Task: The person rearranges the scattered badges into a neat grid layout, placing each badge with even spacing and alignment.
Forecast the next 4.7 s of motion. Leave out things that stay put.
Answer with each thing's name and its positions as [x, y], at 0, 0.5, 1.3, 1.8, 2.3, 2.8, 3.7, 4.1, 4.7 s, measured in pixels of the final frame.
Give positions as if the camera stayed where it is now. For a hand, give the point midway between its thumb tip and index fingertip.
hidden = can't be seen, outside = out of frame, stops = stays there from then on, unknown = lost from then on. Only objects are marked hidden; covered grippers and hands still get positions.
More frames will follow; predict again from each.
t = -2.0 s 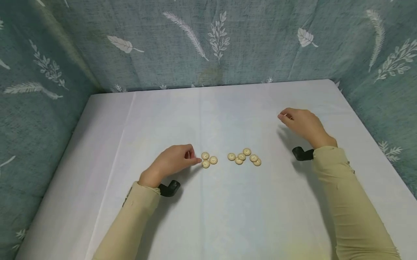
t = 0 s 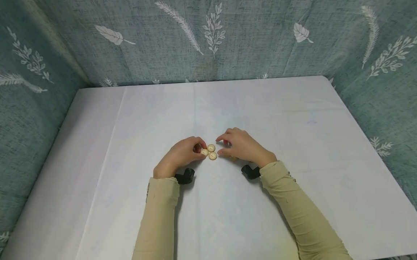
round cream badge: [205, 152] [205, 151] [206, 152] [210, 151] stops
round cream badge: [212, 156] [212, 155] [218, 150] [220, 148] [220, 147] [219, 147] [221, 144] [218, 141] [214, 138]
round cream badge: [211, 148] [210, 149] [225, 146] hidden hidden hidden hidden hidden hidden
right hand: [212, 148] [205, 154] [212, 152] [214, 149] [214, 148] [214, 148] [216, 145] [214, 142] [210, 138]

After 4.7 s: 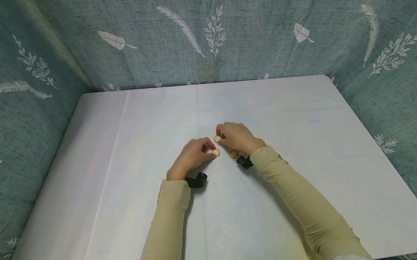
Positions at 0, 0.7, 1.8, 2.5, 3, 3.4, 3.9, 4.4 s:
right hand: [213, 140] [210, 138] [210, 138] [211, 138] [211, 134] [219, 133] [226, 137] [225, 142]

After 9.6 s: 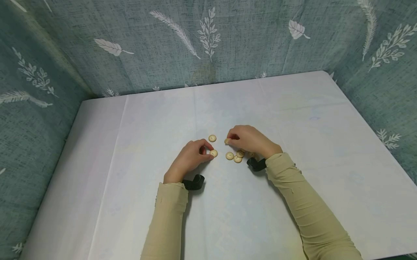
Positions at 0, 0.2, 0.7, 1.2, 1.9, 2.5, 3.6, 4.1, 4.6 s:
round cream badge: [228, 141] [229, 140] [230, 138] [232, 137] [230, 137] [227, 136] [222, 129] [219, 126] [217, 125]
right hand: [222, 143] [223, 141] [224, 140] [225, 139] [225, 140] [222, 138] [216, 130] [214, 129] [211, 127]

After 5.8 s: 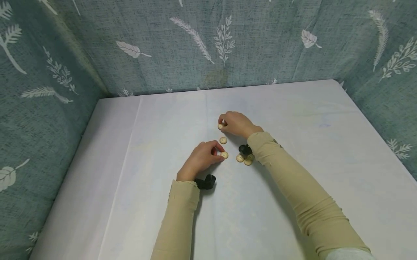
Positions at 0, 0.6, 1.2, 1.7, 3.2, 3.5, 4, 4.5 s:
right hand: [215, 128] [214, 128] [220, 126] [227, 121] [244, 150] [245, 155] stops

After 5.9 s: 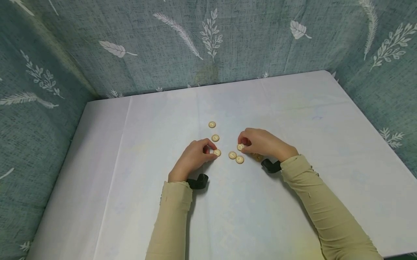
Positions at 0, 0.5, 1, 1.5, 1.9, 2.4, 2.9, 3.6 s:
round cream badge: [240, 147] [242, 144] [242, 141] [242, 139] [241, 138] [240, 137] stops
right hand: [236, 148] [236, 145] [236, 143] [236, 141] [235, 140] stops

